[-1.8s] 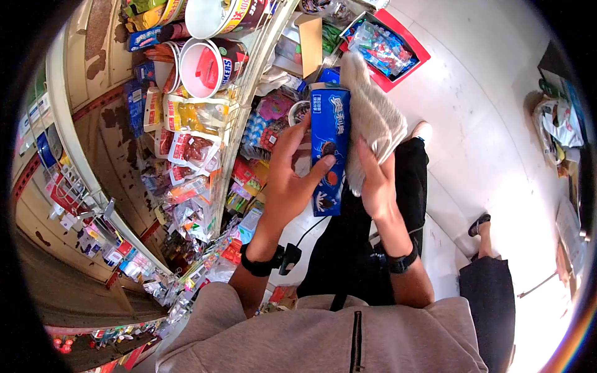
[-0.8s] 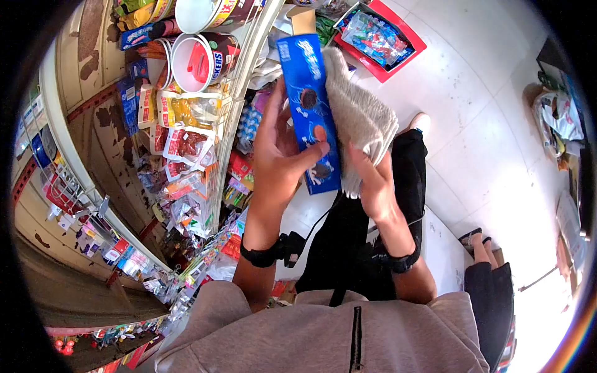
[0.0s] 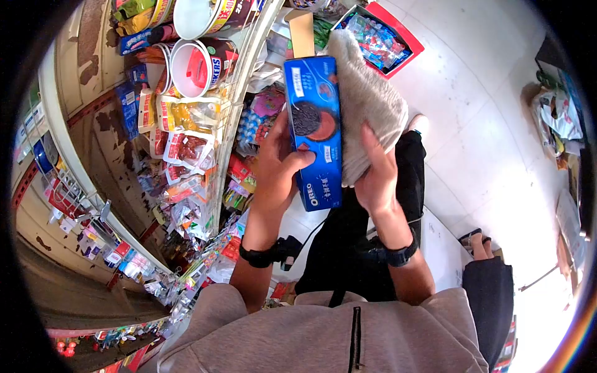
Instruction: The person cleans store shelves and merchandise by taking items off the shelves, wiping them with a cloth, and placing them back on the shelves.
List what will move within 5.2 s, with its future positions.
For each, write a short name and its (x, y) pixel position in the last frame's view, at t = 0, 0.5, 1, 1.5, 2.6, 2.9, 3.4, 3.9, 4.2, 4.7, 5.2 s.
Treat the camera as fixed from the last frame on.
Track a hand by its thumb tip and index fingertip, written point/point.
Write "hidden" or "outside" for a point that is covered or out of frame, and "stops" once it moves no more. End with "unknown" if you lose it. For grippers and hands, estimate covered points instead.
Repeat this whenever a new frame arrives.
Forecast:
folded beige cloth: (369, 107) (348, 153) (401, 130) (379, 130) (378, 141) (382, 142) (382, 144) (390, 144) (395, 144) (390, 143) (381, 141)
blue and orange Oreo box: (314, 131) (263, 109) (311, 112) (229, 136) (131, 60) (133, 46) (148, 36) (152, 38) (152, 36) (146, 39) (147, 43)
left hand: (308, 153)/(301, 103) (287, 111)/(221, 98) (305, 142)/(282, 104) (222, 139)/(204, 114) (120, 68)/(146, 43) (126, 53)/(149, 32) (144, 45)/(121, 40) (147, 38)/(127, 43) (143, 37)/(128, 49) (138, 46)/(123, 45) (132, 58)/(113, 53)
right hand: (361, 136)/(354, 109) (371, 149)/(352, 134) (390, 171)/(394, 127) (403, 135)/(401, 121) (397, 145)/(397, 136) (401, 146)/(402, 136) (402, 147)/(402, 138) (409, 147)/(407, 138) (414, 149)/(413, 140) (411, 148)/(407, 138) (401, 145)/(398, 136)

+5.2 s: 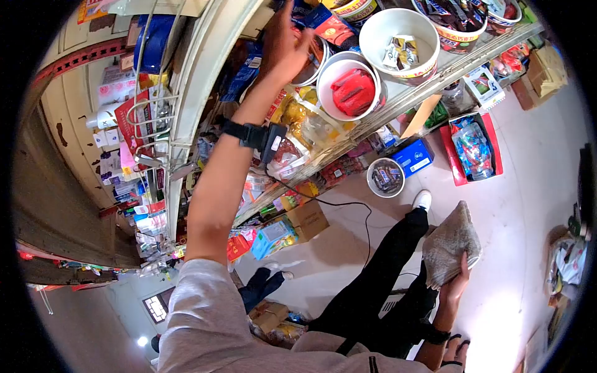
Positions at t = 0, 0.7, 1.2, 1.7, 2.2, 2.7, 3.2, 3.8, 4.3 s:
folded beige cloth: (451, 243) (446, 242) (436, 220) (446, 243) (472, 229) (456, 201) (413, 168) (438, 161) (366, 178)
blue Oreo box: (243, 76) (253, 61) (366, 184) (434, 201) (456, 222) (418, 195) (379, 147) (403, 151) (344, 150)
left hand: (306, 31)/(290, 8) (249, 72)/(229, 50) (370, 198)/(361, 159) (436, 194)/(434, 168) (454, 251)/(447, 191) (410, 211)/(418, 167) (376, 149)/(372, 133) (407, 144)/(379, 128) (348, 140)/(339, 137)
right hand: (466, 255)/(463, 244) (461, 251)/(458, 241) (435, 245)/(437, 227) (437, 260)/(439, 241) (464, 241)/(460, 222) (455, 214)/(450, 195) (395, 193)/(404, 170) (414, 188)/(417, 165) (358, 217)/(363, 175)

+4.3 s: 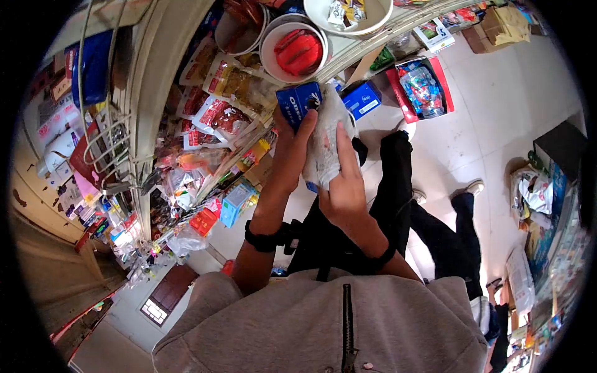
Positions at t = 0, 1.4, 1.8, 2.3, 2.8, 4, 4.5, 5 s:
folded beige cloth: (327, 140) (314, 144) (254, 191) (201, 254) (223, 252) (249, 214) (369, 182) (369, 180)
blue Oreo box: (301, 117) (302, 175) (258, 255) (229, 276) (235, 278) (243, 240) (214, 107) (175, 29)
left hand: (305, 108)/(292, 101) (312, 186)/(293, 154) (258, 233)/(246, 214) (209, 266)/(204, 258) (215, 267)/(208, 258) (252, 241)/(237, 222) (181, 109)/(186, 104) (152, 56)/(173, 43)
right hand: (326, 176)/(324, 138) (324, 174)/(317, 147) (254, 228)/(255, 209) (202, 278)/(203, 271) (212, 276)/(212, 269) (251, 238)/(251, 222) (363, 198)/(360, 187) (368, 193)/(366, 178)

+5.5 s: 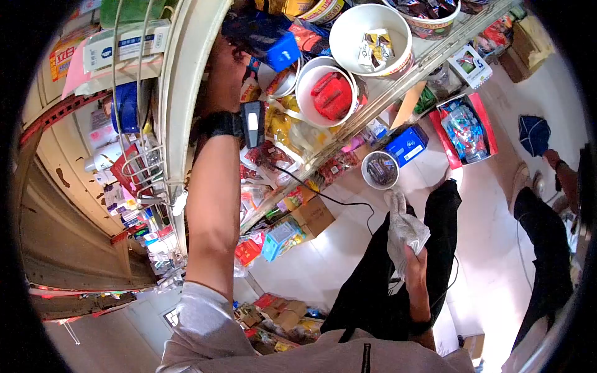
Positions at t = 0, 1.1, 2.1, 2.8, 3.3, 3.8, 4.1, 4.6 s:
folded beige cloth: (406, 233) (402, 234) (380, 222) (376, 187) (375, 207) (360, 223) (366, 197) (358, 237)
blue and pink Oreo box: hidden (239, 65) (353, 199) (347, 205) (344, 208) (326, 197) (338, 206) (324, 200)
left hand: (218, 31)/(231, 30) (243, 82)/(223, 76) (346, 202)/(339, 189) (348, 218)/(330, 194) (338, 211)/(325, 190) (333, 196)/(303, 183) (336, 211)/(315, 193) (321, 218)/(302, 197)
right hand: (405, 245)/(403, 234) (401, 243)/(403, 230) (371, 232)/(370, 214) (364, 207)/(358, 194) (365, 226)/(363, 211) (350, 248)/(351, 229) (350, 227)/(356, 206) (362, 253)/(361, 236)

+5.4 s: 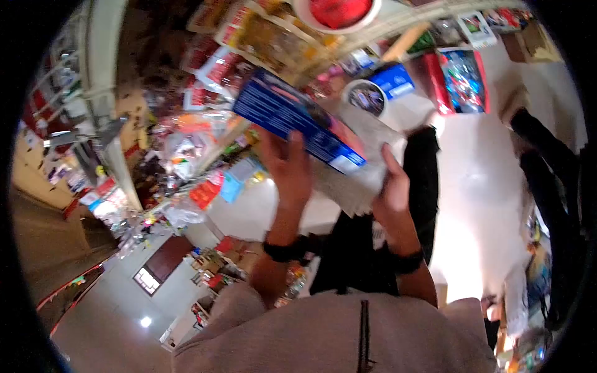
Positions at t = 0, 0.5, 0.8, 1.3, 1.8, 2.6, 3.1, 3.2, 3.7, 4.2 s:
folded beige cloth: (359, 163) (367, 142) (378, 150) (388, 159) (397, 166) (405, 166) (408, 165) stops
blue and pink Oreo box: (298, 121) (291, 105) (196, 67) (205, 8) outside outside outside stops
left hand: (288, 130)/(268, 111) (306, 116)/(249, 102) (199, 71)/(172, 81) (173, 3)/outside (200, 1)/outside unknown
right hand: (386, 146)/(368, 137) (384, 142)/(371, 133) (402, 155)/(389, 142) unknown

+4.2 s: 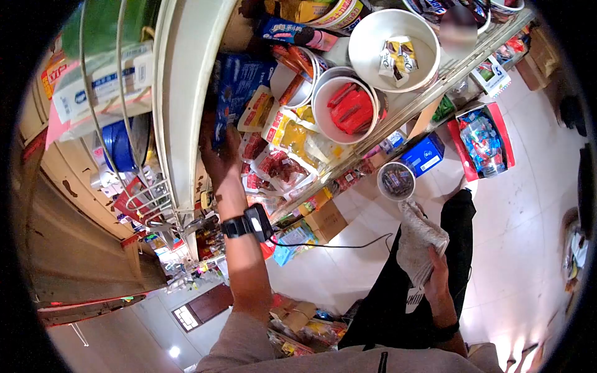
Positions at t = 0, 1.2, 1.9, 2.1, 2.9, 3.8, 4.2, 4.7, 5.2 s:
folded beige cloth: (421, 244) (360, 260) (339, 271) (335, 267) (322, 269) (314, 281) (315, 282) (277, 282) (240, 299)
left hand: (212, 130)/(207, 122) (336, 239)/(358, 225) (330, 273)/(342, 260) (331, 270)/(341, 258) (313, 266)/(319, 257) (312, 286)/(314, 278) (313, 291)/(317, 284) (275, 288)/(277, 281) (241, 309)/(243, 300)
right hand: (432, 246)/(426, 236) (375, 244)/(373, 241) (326, 264)/(329, 246) (321, 258)/(321, 243) (275, 243)/(269, 237) (259, 234)/(255, 232) (260, 232)/(257, 230) (258, 235)/(254, 230) (256, 250)/(253, 244)

